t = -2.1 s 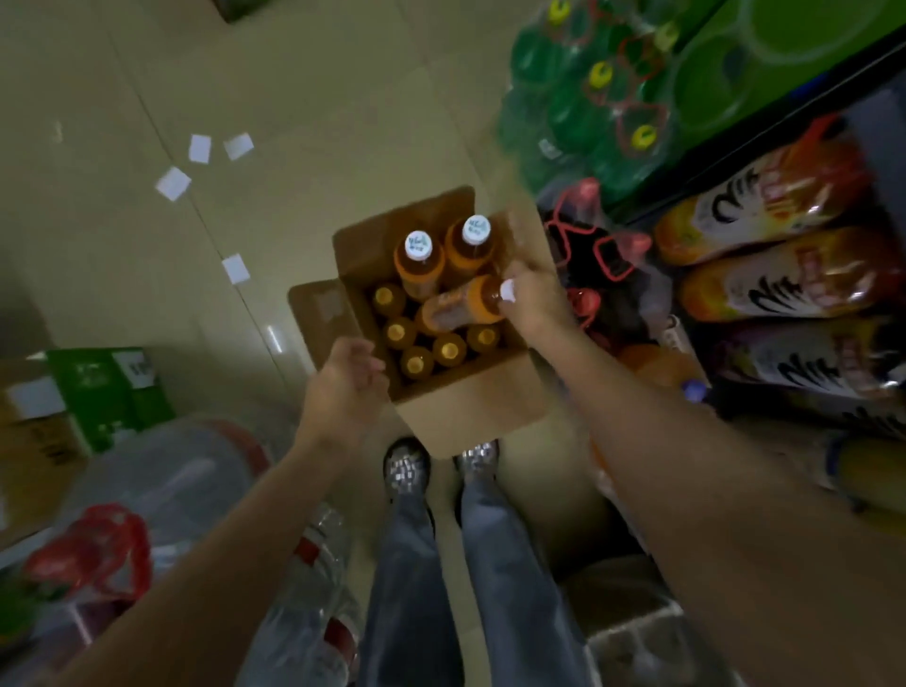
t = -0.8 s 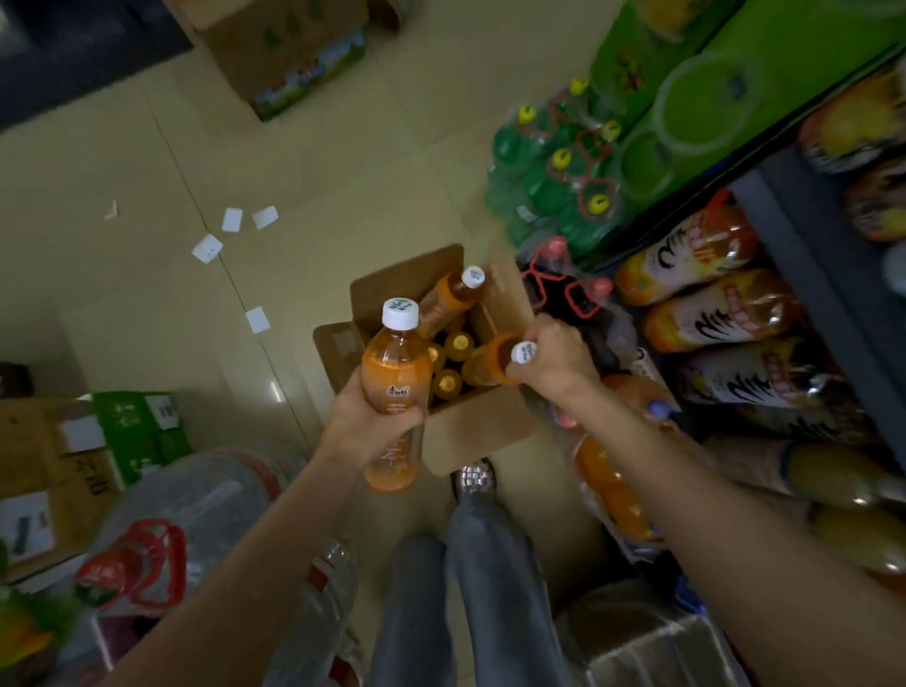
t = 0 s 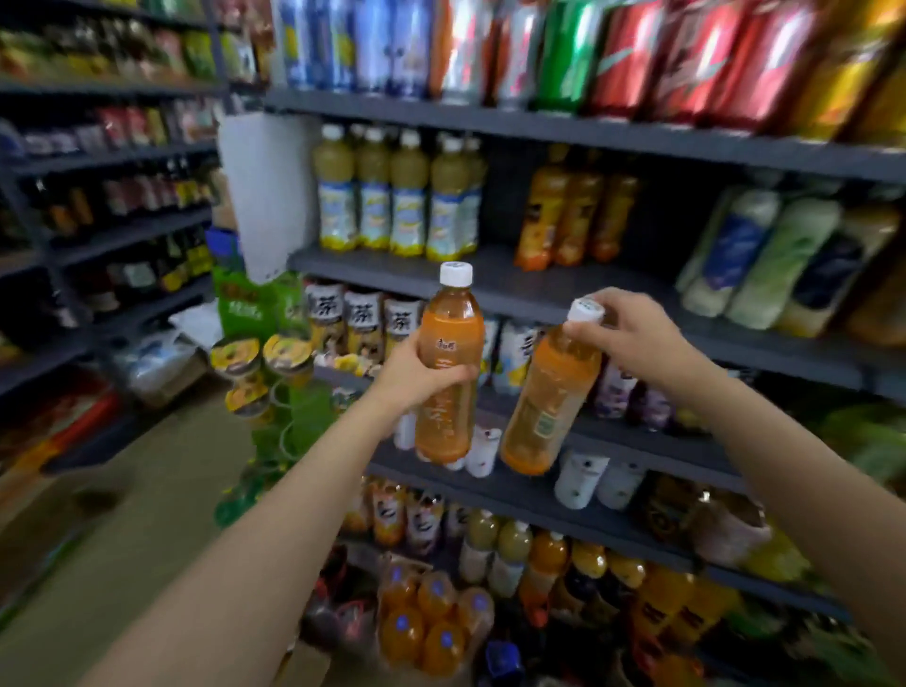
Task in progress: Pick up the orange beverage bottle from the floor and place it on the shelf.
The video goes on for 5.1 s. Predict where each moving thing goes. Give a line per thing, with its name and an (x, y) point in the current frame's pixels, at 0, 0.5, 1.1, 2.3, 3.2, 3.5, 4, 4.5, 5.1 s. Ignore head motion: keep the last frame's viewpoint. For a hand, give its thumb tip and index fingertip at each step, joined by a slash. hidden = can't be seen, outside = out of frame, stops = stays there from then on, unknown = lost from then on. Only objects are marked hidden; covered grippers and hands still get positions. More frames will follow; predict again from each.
orange drink bottle with white cap: (449, 365) (863, 332) outside (893, 298) outside outside stops
orange drink bottle with white cap: (552, 390) outside outside outside stops
orange drink bottle with white cap: (242, 647) (242, 647) (242, 647) (242, 647) (242, 647) (242, 647) (242, 647) (242, 647) (241, 667)
left hand: (478, 367)/(456, 338) outside/(904, 301) outside outside/(902, 307) (862, 349)/(860, 329) (689, 446)/(669, 424) outside outside outside
right hand: (558, 323)/(568, 316) outside outside outside outside (771, 391)/(769, 367) (400, 622)/(392, 590) (282, 597)/(281, 598) (267, 646)/(255, 630)

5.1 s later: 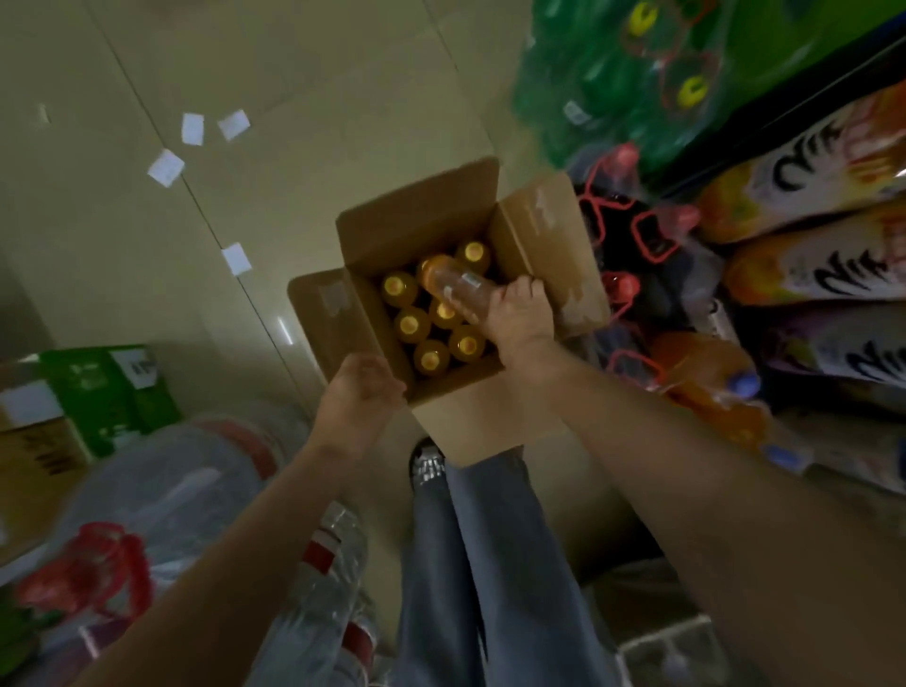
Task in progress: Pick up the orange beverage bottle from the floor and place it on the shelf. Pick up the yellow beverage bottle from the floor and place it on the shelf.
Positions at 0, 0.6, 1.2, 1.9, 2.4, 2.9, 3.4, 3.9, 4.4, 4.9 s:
left hand: (394, 385)/(393, 367) outside unknown

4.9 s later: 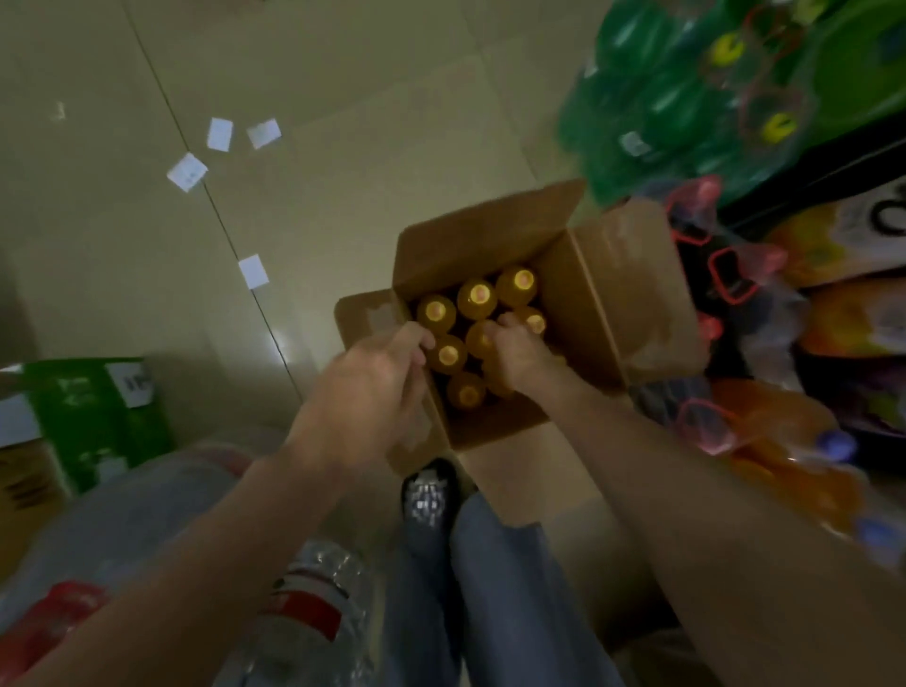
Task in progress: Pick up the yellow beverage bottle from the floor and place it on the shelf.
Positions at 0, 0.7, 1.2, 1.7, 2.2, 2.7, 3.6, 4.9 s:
yellow juice bottle with yellow cap: (484, 340) (538, 339) (366, 316) (435, 292) hidden hidden hidden hidden
yellow juice bottle with yellow cap: (501, 377) (500, 375) (498, 374) (672, 382) hidden hidden hidden hidden
left hand: (424, 361)/(437, 335) (551, 405)/(524, 297) (412, 343)/(374, 317) (530, 367)/(438, 274) unknown
right hand: (488, 361)/(484, 328) (561, 300)/(569, 279) (506, 373)/(505, 356) (652, 356)/(691, 287) unknown

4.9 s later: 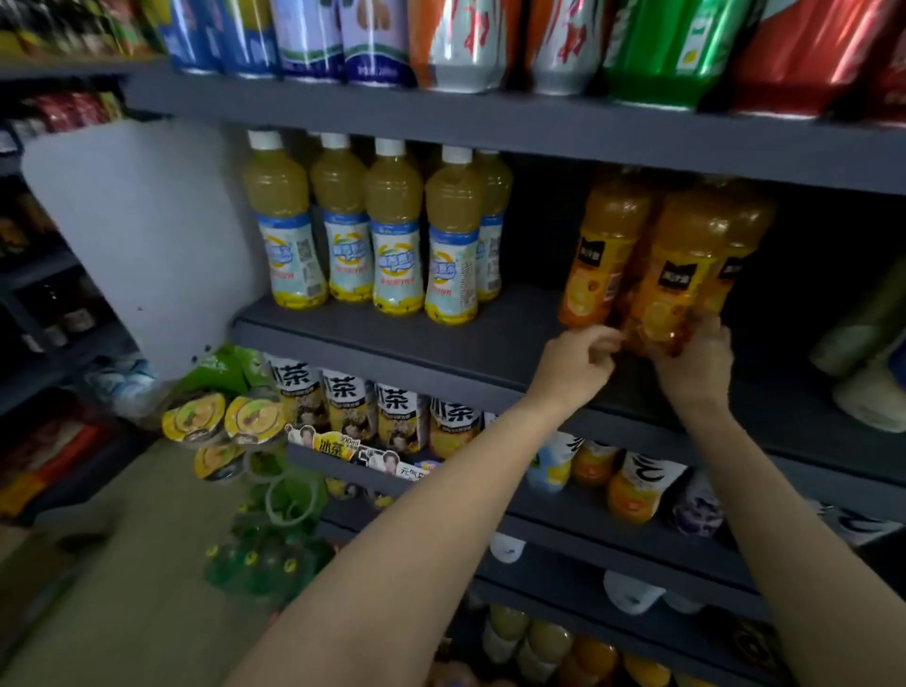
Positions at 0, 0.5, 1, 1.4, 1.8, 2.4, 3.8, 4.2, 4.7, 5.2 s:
yellow juice bottle with yellow cap: outside outside outside outside outside outside (485, 317) (609, 307) (596, 292) (629, 289)
yellow juice bottle with yellow cap: outside outside outside outside outside outside (735, 365) (785, 334) (749, 320) (745, 286)
left hand: (602, 358)/(618, 337) (246, 524)/(259, 500) outside outside outside outside (520, 354)/(480, 261) (665, 336)/(609, 254) (614, 360)/(575, 288) (642, 357)/(598, 287)
right hand: (643, 341)/(689, 316) (400, 392)/(415, 353) outside outside outside outside (834, 230)/(845, 238) (863, 223)/(884, 220) (708, 371)/(761, 326) (703, 327)/(772, 297)

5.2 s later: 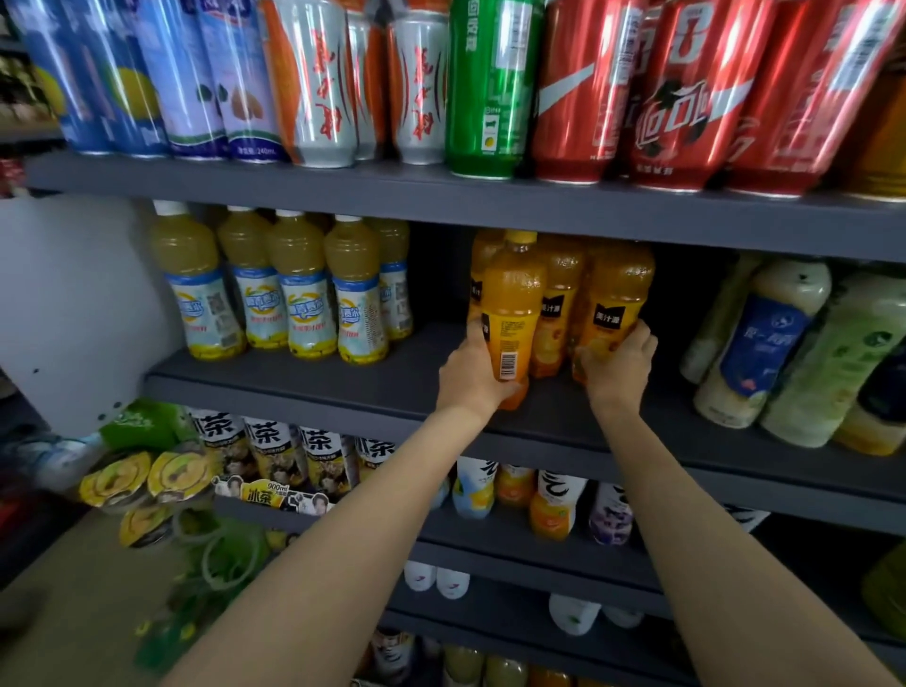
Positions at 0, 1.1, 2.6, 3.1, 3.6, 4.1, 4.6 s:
yellow juice bottle with yellow cap: (612, 312) hidden hidden hidden hidden hidden (585, 330)
yellow juice bottle with yellow cap: outside outside outside outside outside (191, 442) (471, 341)
yellow juice bottle with yellow cap: hidden outside outside outside outside (246, 470) (664, 377)
left hand: (522, 379)/(483, 321) outside outside outside outside (135, 537)/(135, 446) (482, 388)/(452, 329)
right hand: (579, 349)/(631, 320) outside outside outside outside (254, 346)/(262, 391) (700, 287)/(734, 305)

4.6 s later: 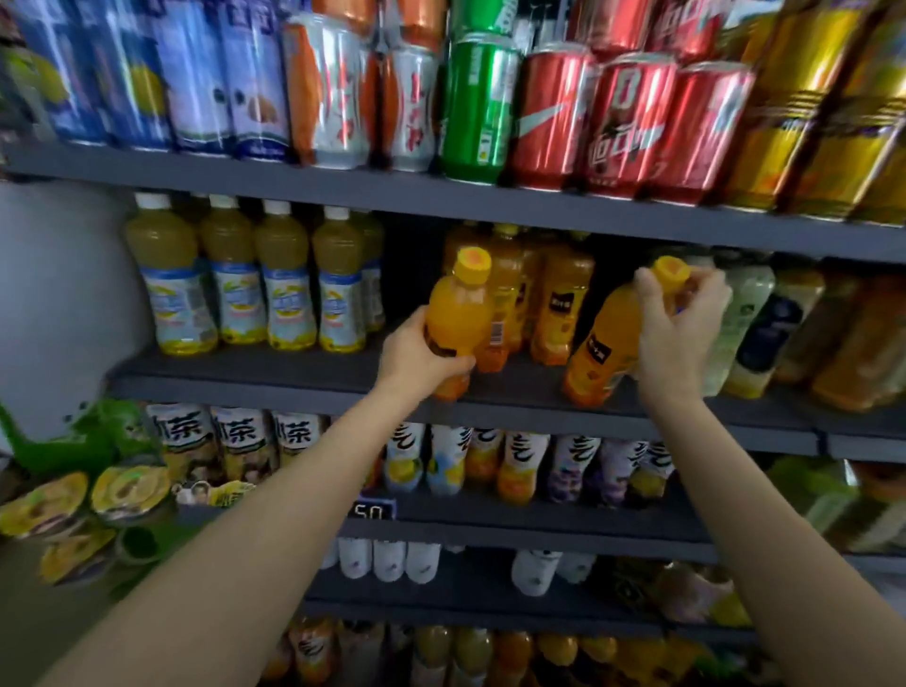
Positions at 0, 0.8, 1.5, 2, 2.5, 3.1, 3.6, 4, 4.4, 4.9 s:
yellow juice bottle with yellow cap: (457, 323) (454, 299) (441, 286) (440, 288) hidden hidden hidden hidden hidden hidden
yellow juice bottle with yellow cap: (620, 334) (553, 310) (563, 307) (562, 289) hidden hidden hidden hidden hidden hidden
left hand: (476, 358)/(443, 312) (464, 342)/(431, 296) (453, 322)/(412, 281) (400, 356)/(383, 323) outside outside outside outside outside outside
right hand: (645, 263)/(665, 277) (532, 310)/(573, 252) (537, 328)/(596, 285) (538, 322)/(580, 293) outside outside outside outside outside outside

